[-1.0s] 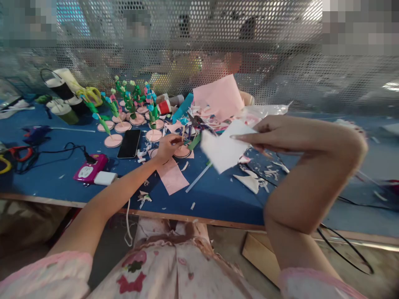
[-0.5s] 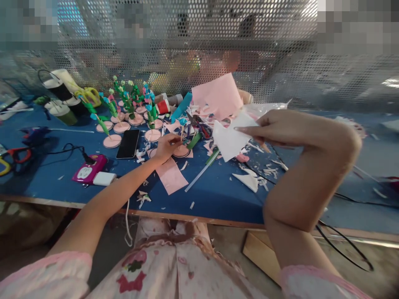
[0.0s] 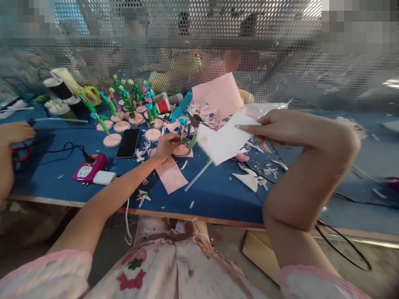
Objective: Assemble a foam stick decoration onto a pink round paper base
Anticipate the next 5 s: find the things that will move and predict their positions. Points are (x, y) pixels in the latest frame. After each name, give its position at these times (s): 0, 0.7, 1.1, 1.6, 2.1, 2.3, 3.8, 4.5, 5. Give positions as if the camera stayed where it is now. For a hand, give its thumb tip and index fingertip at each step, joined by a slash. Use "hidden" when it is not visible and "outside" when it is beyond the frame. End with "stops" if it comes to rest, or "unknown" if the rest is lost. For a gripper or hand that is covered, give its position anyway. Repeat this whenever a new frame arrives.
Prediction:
white paper sheet: (227, 145) (220, 154) (224, 140) (218, 158) (227, 148) (228, 137) hidden hidden (240, 140)

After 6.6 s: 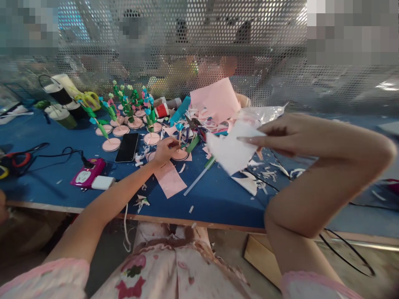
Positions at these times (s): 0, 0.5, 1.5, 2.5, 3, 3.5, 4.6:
white paper sheet: (234, 149) (221, 153) (234, 142) (225, 163) (234, 146) (219, 160) (220, 167)
right hand: (242, 142)/(273, 152) (241, 140)/(271, 151) (240, 136)/(270, 148) (242, 142)/(262, 153) (243, 138)/(270, 150) (241, 135)/(271, 147) (238, 143)/(264, 152)

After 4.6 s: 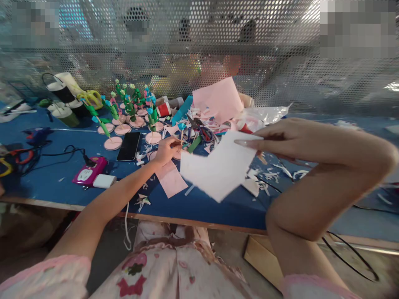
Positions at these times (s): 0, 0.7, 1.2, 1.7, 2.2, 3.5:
white paper sheet: (222, 168) (233, 141) (222, 148) (224, 158) (229, 144) (228, 149)
right hand: (241, 143)/(268, 154) (245, 133)/(273, 147) (244, 134)/(271, 147) (240, 139)/(270, 150) (242, 133)/(271, 147) (240, 139)/(269, 151)

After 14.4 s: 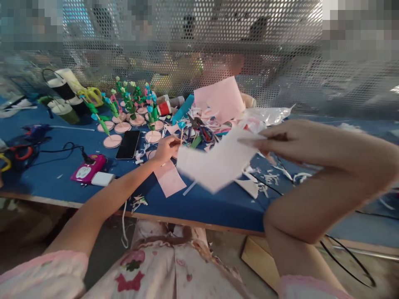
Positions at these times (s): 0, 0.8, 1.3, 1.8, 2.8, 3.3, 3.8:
right hand: (245, 134)/(278, 149) (241, 139)/(272, 153) (242, 138)/(273, 151) (243, 140)/(273, 152) (243, 139)/(272, 150) stops

